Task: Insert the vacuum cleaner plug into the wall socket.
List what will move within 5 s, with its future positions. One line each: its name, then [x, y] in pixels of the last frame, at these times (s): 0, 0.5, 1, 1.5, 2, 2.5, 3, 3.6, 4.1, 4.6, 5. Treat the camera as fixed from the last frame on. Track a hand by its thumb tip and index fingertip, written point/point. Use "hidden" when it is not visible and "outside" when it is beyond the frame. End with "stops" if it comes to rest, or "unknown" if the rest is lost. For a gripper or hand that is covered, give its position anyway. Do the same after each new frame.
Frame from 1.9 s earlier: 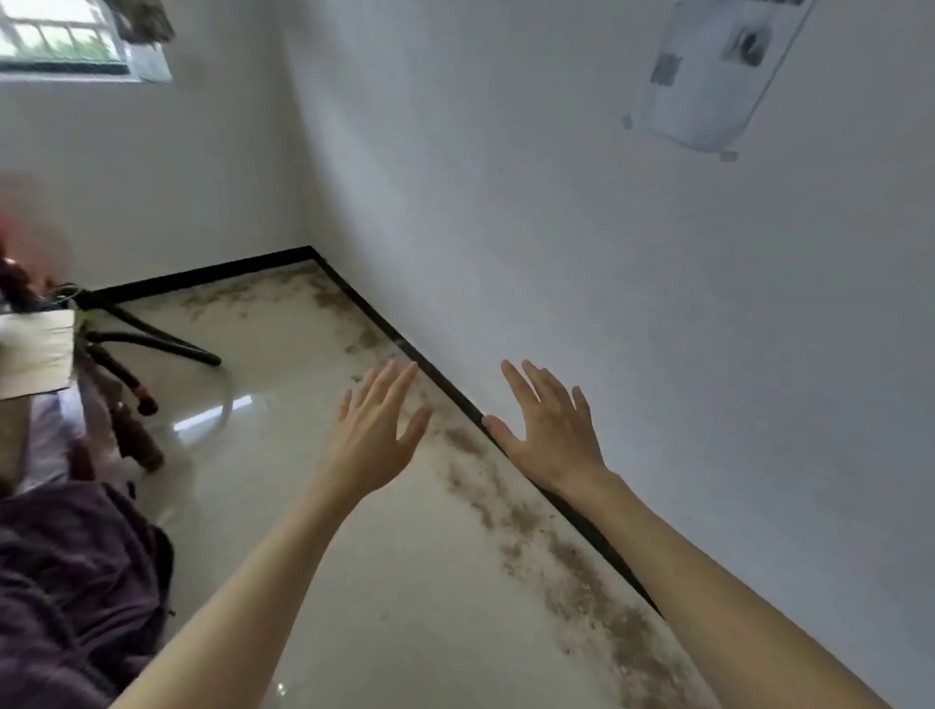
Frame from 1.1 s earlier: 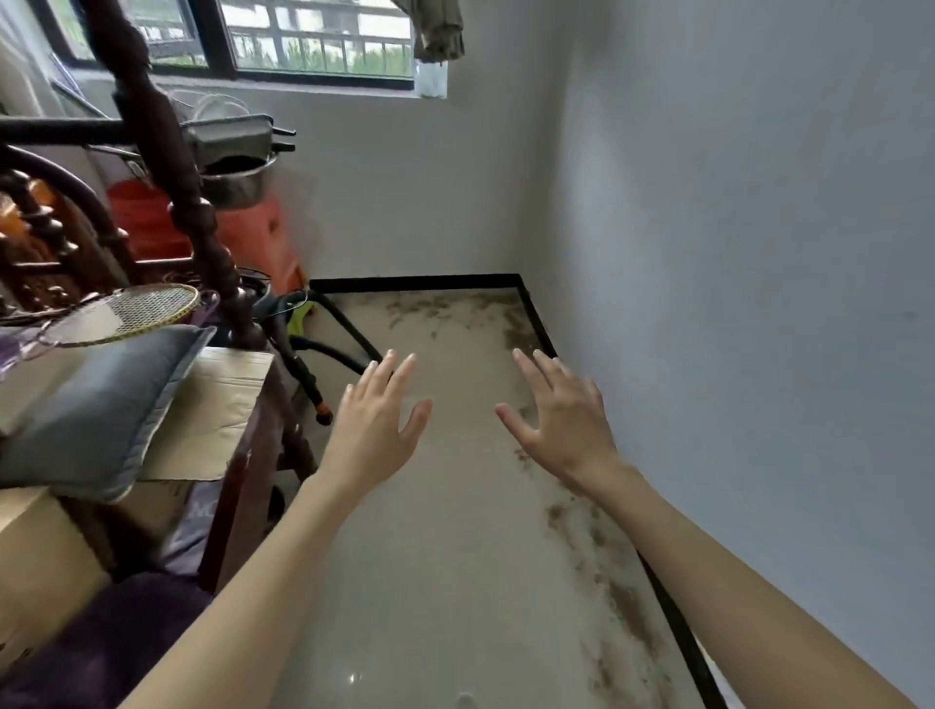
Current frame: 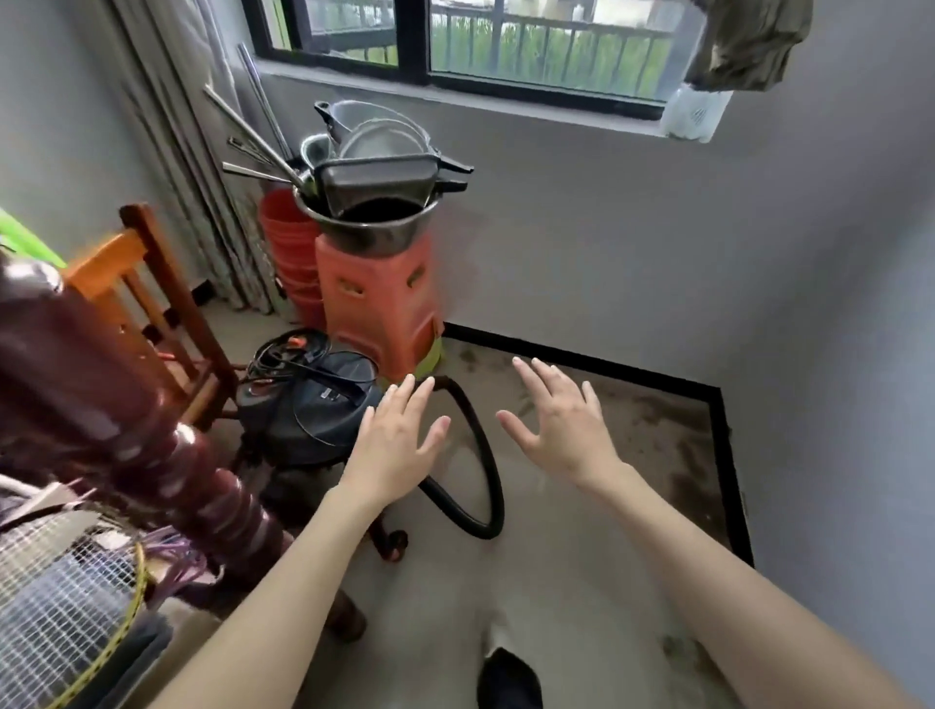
grey canister vacuum cleaner: [310, 409] [310, 409] [310, 409] [326, 391] [367, 398] [402, 419] [400, 423] stops
black power cord with plug: [288, 358] [288, 358] [288, 358] [288, 358] [288, 358] [288, 358] [288, 358] [395, 391] [394, 387] [409, 366] [454, 367]
left hand: [442, 415]/[427, 372] [364, 365]/[343, 350] [310, 375]/[291, 361] [317, 381]/[297, 363] [370, 387]/[350, 370] [399, 407]/[384, 385] [391, 417]/[383, 389] [371, 421]/[355, 407] [373, 424]/[355, 405] [367, 391]/[361, 390] [419, 368]/[404, 356]
right hand: [499, 409]/[517, 354] [412, 333]/[411, 305] [339, 392]/[342, 363] [340, 397]/[344, 384] [390, 410]/[393, 394] [412, 442]/[424, 424] [425, 429]/[432, 411] [398, 411]/[397, 392] [388, 400]/[393, 391] [407, 362]/[413, 358] [457, 367]/[461, 361]

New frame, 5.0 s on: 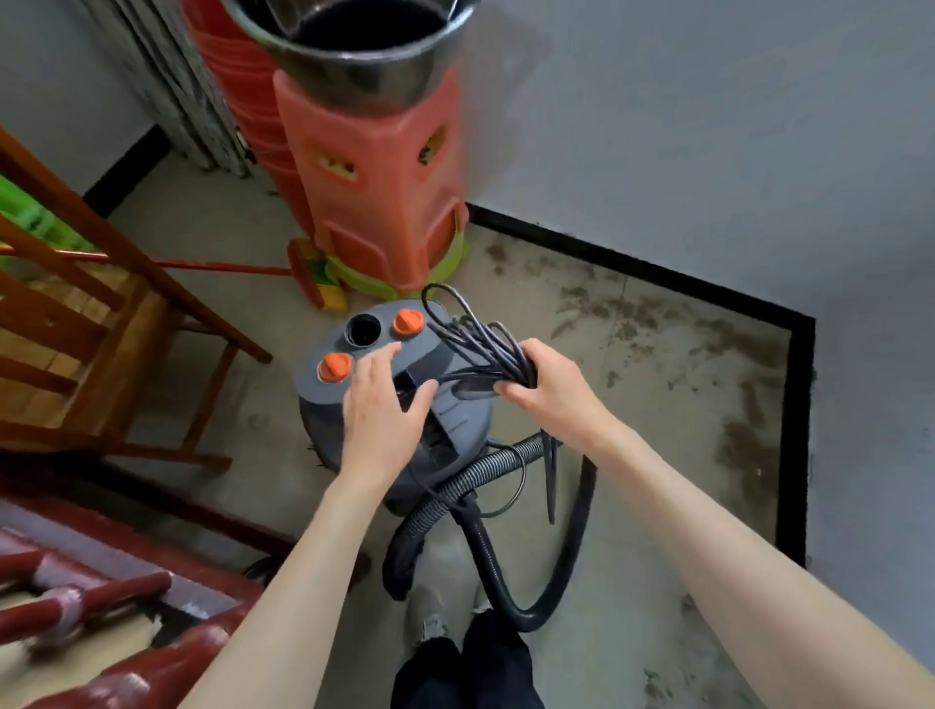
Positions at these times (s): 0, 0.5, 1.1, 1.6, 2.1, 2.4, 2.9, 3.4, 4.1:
black power cord with plug: [489, 351] [645, 469] [851, 677] [815, 645] [795, 616] [804, 658] [835, 625] [928, 628] outside
left hand: [431, 379]/[406, 348] [601, 509]/[616, 399] [829, 627]/[810, 650] [813, 582]/[827, 625] [737, 576]/[711, 570] [742, 582]/[738, 571] [713, 550]/[705, 539] [831, 544]/[829, 526] outside
right hand: [496, 380]/[505, 371] [649, 486]/[646, 460] outside [889, 686]/[855, 667] outside outside outside outside outside

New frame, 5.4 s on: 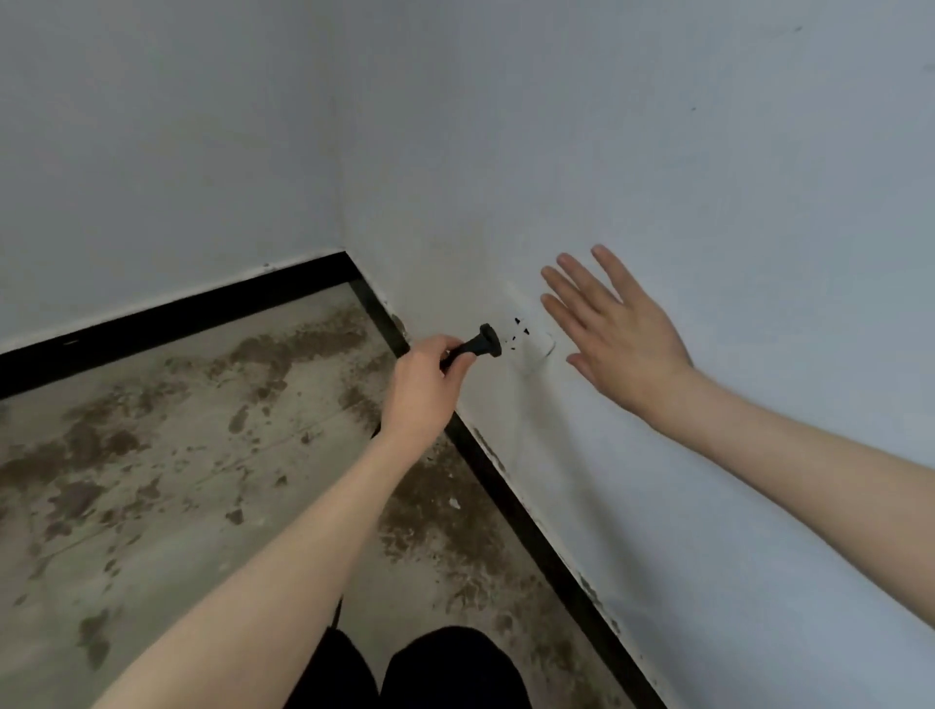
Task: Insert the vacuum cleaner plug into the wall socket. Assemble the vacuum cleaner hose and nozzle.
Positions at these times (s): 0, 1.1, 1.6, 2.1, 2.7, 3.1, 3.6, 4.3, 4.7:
black power cord with plug: [467, 348] [502, 335] [507, 331] [376, 426] outside stops
left hand: [465, 350]/[460, 344] [504, 335]/[489, 340] [510, 329]/[493, 340] [363, 447]/[362, 458] unknown
right hand: [561, 354]/[535, 288] [558, 345]/[529, 285] [557, 346]/[533, 284] [425, 421]/[417, 373] outside unknown

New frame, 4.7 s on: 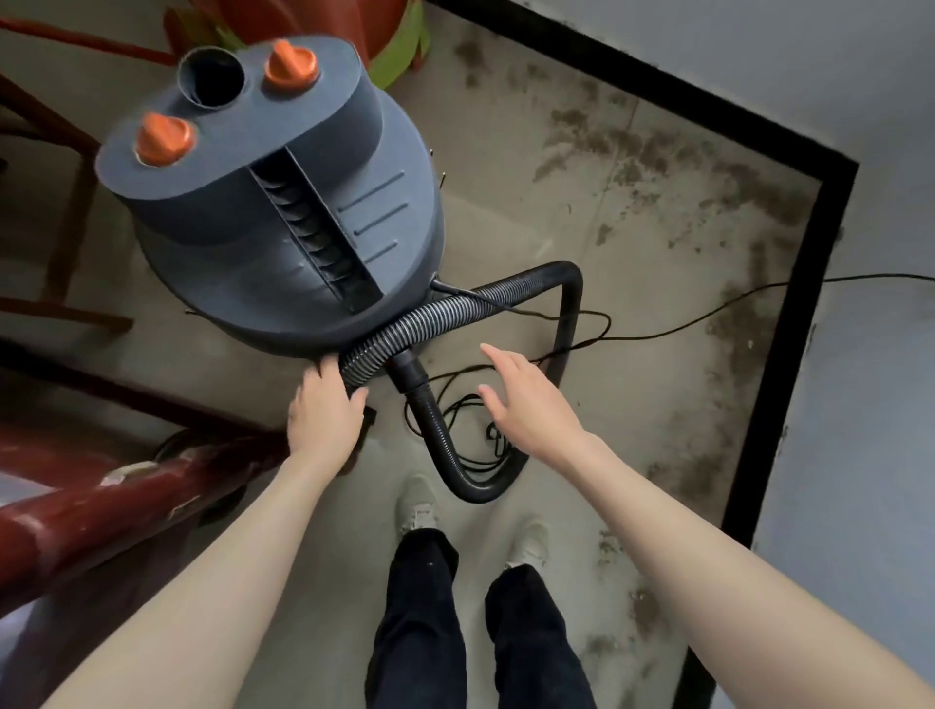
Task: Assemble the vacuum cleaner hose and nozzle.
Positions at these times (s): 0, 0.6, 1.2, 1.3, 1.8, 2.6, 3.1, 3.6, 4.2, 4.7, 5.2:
black vacuum hose with brush nozzle: [489, 300] [451, 318] [491, 346] [518, 327] [623, 239] [791, 127] [639, 311] [650, 303] [653, 240] [569, 122] [474, 171]
left hand: [364, 389]/[334, 355] [393, 416]/[369, 388] [498, 510]/[498, 448] [548, 527]/[559, 447] outside unknown
right hand: [481, 383]/[485, 341] [507, 417]/[509, 366] [606, 428]/[611, 375] [672, 438]/[682, 379] outside unknown

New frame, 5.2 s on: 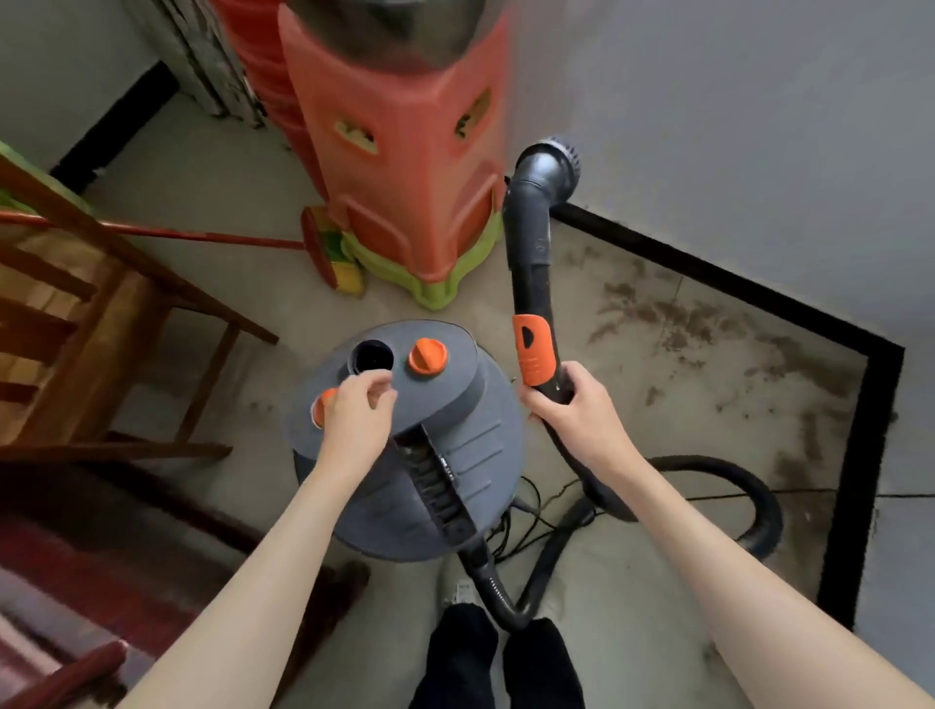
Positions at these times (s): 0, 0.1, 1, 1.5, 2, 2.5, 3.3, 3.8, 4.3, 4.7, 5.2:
black vacuum hose with brush nozzle: [541, 365] [530, 356] [496, 350] [579, 395] [892, 436] outside [919, 271] [874, 174] [907, 109] [888, 143] [871, 190]
left hand: [390, 389]/[389, 371] [395, 368]/[394, 353] [424, 350]/[413, 336] [564, 333]/[573, 337] [919, 363]/[929, 367] outside [889, 200]/[898, 215] [859, 86]/[841, 105] outside/[918, 1] outside/[934, 36] outside/[930, 103]
right hand: [519, 391]/[542, 395] [507, 376]/[526, 382] [471, 360]/[488, 363] [562, 425]/[578, 425] [889, 493]/[907, 475] outside outside [867, 256]/[898, 242] [840, 199]/[867, 192] [794, 223]/[807, 225] [788, 261]/[787, 263]

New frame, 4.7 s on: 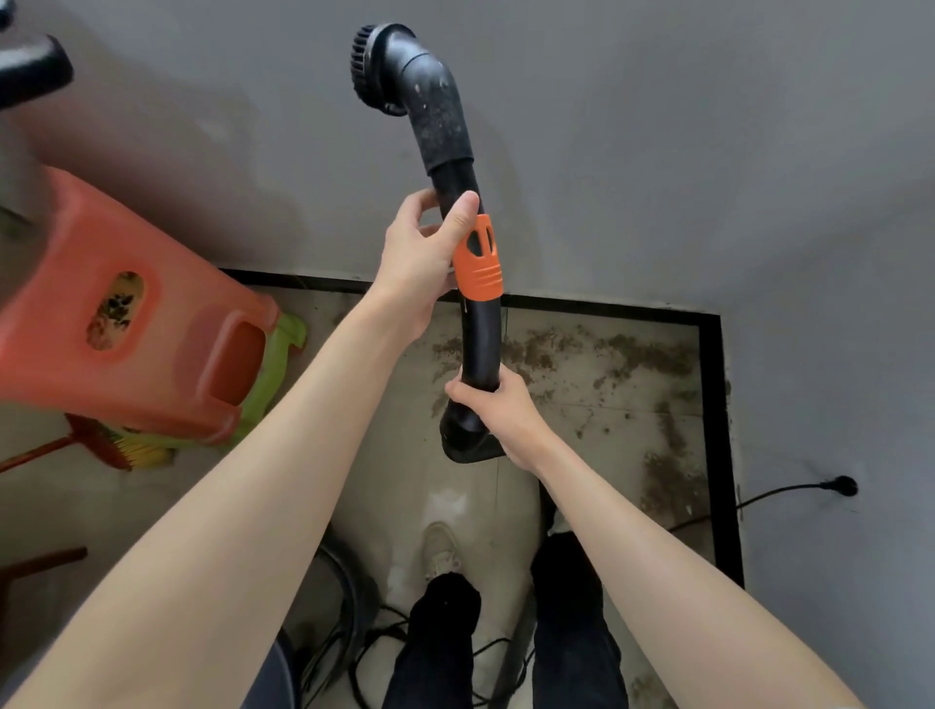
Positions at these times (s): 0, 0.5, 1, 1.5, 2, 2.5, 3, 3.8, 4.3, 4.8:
black vacuum hose with brush nozzle: [481, 300] [509, 327] [526, 291] [420, 347] [380, 409] [367, 451] [347, 416] [496, 376] [560, 417] [582, 392]
left hand: [475, 190]/[458, 191] [515, 246]/[504, 245] [551, 274]/[535, 276] [420, 317]/[423, 321] [373, 383]/[379, 388] [356, 432]/[361, 428] [336, 395]/[342, 393] [471, 433]/[452, 402] [529, 470]/[513, 445] [551, 461]/[531, 437]
right hand: [446, 387]/[458, 386] [477, 405]/[481, 401] [484, 369]/[494, 369] [425, 439]/[430, 406] [399, 470]/[393, 464] [393, 462]/[389, 471] [365, 478]/[357, 464] [502, 356]/[492, 357] [563, 400]/[567, 386] [588, 375]/[602, 358]

